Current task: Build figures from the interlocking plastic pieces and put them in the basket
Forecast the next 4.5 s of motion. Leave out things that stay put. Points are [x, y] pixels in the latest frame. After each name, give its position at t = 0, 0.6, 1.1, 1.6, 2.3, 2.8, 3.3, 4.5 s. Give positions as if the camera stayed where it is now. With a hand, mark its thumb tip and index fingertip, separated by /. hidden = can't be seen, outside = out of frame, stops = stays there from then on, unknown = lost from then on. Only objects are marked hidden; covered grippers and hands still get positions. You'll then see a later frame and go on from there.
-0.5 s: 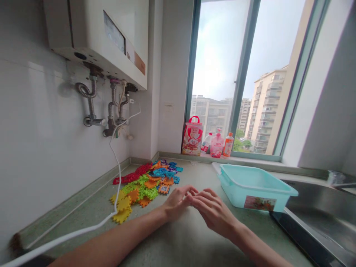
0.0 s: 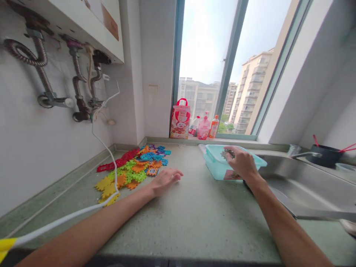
left hand: [179, 173]/[183, 176] [181, 178]/[184, 182] [178, 183]/[179, 178] [177, 180]/[176, 175] [148, 155]/[148, 154] [177, 178]/[177, 176] [180, 183]/[182, 180] [176, 182]/[182, 177]
right hand: [228, 152]/[224, 147] [220, 153]/[216, 150] [196, 172]/[189, 170] [194, 180]/[188, 178] [196, 180]/[190, 180] [196, 180]/[190, 178] [267, 183]/[271, 180] [247, 195]/[252, 183]

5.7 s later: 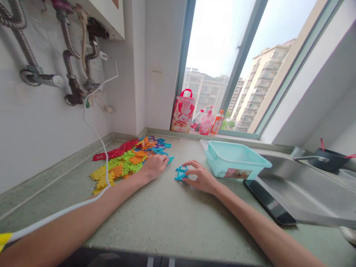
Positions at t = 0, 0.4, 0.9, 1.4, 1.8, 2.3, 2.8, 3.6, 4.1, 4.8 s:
teal interlocking piece stack: [181, 174] [181, 173] [177, 180] stops
teal gear piece: [170, 160] [172, 160] [176, 178] [177, 176] hidden hidden hidden hidden hidden hidden
teal gear piece: hidden hidden hidden hidden [168, 162] [170, 160] [181, 169] [179, 172] stops
left hand: [169, 160]/[169, 162] [169, 161]/[169, 160] [176, 169]/[174, 168] [177, 173]/[175, 175] [171, 166]/[171, 161] [169, 167]/[166, 160] [175, 173]/[175, 164] [173, 174]/[173, 176] [155, 154]/[160, 148] [154, 152]/[153, 152]
right hand: [184, 179]/[184, 179] [182, 179]/[186, 184] [179, 185]/[181, 187] [179, 184]/[179, 185] [182, 177]/[181, 175] [187, 168]/[184, 168] [185, 169]/[185, 173] [184, 172]/[182, 171] [184, 173]/[182, 166] [185, 170]/[183, 171]

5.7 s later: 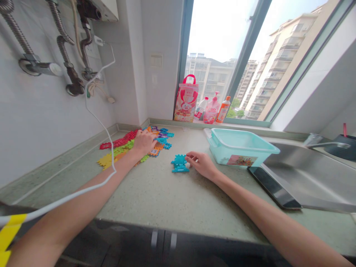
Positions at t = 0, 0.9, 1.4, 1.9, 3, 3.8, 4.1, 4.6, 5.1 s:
teal openwork plastic piece: [161, 140] [178, 151] [180, 155] [180, 156] [189, 152] [190, 152] [189, 152] stops
pile of colorful interlocking pieces: [128, 148] [128, 148] [128, 148] [128, 148] [125, 147] [123, 149] [127, 148] [117, 150] [117, 150]
left hand: [156, 140]/[156, 139] [175, 150]/[173, 151] [174, 154]/[181, 150] [175, 152]/[179, 150] [143, 145]/[137, 133] [122, 133]/[122, 125] [130, 128]/[135, 124] [155, 127]/[151, 125] [161, 119]/[159, 117]
right hand: [186, 158]/[184, 159] [190, 155]/[187, 153] [187, 159]/[183, 157] [187, 159]/[183, 158] [196, 157]/[193, 155] [197, 157]/[193, 156] [196, 157]/[192, 156] stops

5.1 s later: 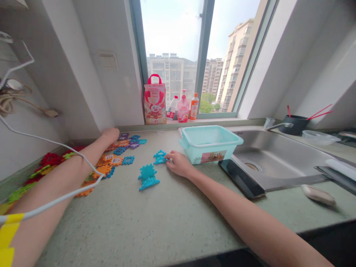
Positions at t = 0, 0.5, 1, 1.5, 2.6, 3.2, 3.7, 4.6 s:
teal gear piece: hidden [145, 159] [143, 171] [144, 175] hidden hidden hidden hidden
teal gear piece: hidden [131, 161] [121, 161] [129, 161] [144, 163] [137, 163] [141, 166] [142, 170]
left hand: [127, 128]/[125, 125] [136, 164]/[143, 154] [126, 157]/[131, 151] [128, 160]/[137, 152] [133, 166]/[136, 161] [132, 162]/[134, 158] [133, 166]/[136, 162] [137, 176]/[143, 163]
right hand: [167, 162]/[163, 161] [153, 163]/[149, 155] [149, 166]/[147, 162] [146, 171]/[147, 171] [149, 162]/[150, 157] [153, 166]/[150, 165] [151, 168]/[151, 163] [150, 167]/[146, 167]

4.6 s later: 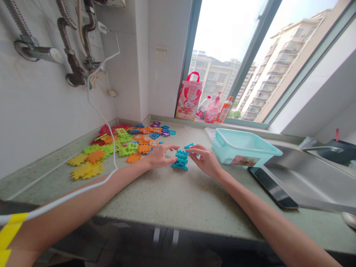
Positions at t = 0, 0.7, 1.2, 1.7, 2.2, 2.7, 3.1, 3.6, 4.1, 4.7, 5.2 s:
teal gear piece: [172, 133] [172, 133] [172, 133] [172, 133] [172, 129] [171, 126] [183, 156] [182, 154] hidden hidden hidden
left hand: [176, 158]/[181, 149] [176, 161]/[180, 156] [178, 158]/[179, 158] [168, 147]/[173, 144] [178, 135]/[176, 133] [172, 129]/[173, 127] [187, 159]/[188, 156] [179, 170]/[181, 145] [178, 168]/[182, 146] [179, 168]/[179, 150] [179, 168]/[179, 154]
right hand: [190, 153]/[184, 153] [186, 157]/[183, 153] [186, 156]/[184, 152] [188, 155]/[185, 149] [194, 150]/[191, 147] [197, 150]/[194, 139] [193, 156]/[186, 152] [189, 154]/[186, 152] [188, 156]/[185, 157] [182, 167]/[182, 159] [181, 168]/[181, 157]

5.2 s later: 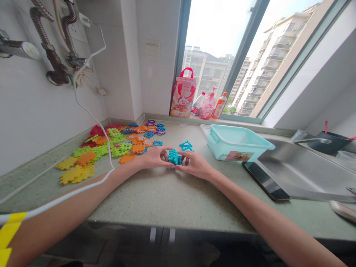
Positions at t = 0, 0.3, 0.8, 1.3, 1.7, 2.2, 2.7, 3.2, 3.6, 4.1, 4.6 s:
teal interlocking piece stack: [175, 158] [175, 158] [174, 157] [172, 159] [173, 158] [173, 158] [173, 161] [172, 162] [173, 161] [213, 128] hidden
left hand: [173, 167]/[173, 152] [174, 166]/[173, 158] [174, 167]/[171, 160] [173, 167]/[168, 161] [172, 166]/[168, 161] [174, 167]/[167, 162] [167, 168]/[171, 157] [171, 170]/[174, 155] [168, 167]/[174, 148] [170, 161]/[172, 141] [170, 162]/[173, 144]
right hand: [176, 167]/[175, 156] [176, 167]/[176, 161] [176, 166]/[173, 160] [177, 165]/[175, 158] [176, 167]/[174, 155] [176, 165]/[174, 156] [179, 161]/[178, 155] [178, 168]/[172, 161] [177, 168]/[174, 150] [214, 135]/[221, 118] [229, 128]/[234, 119]

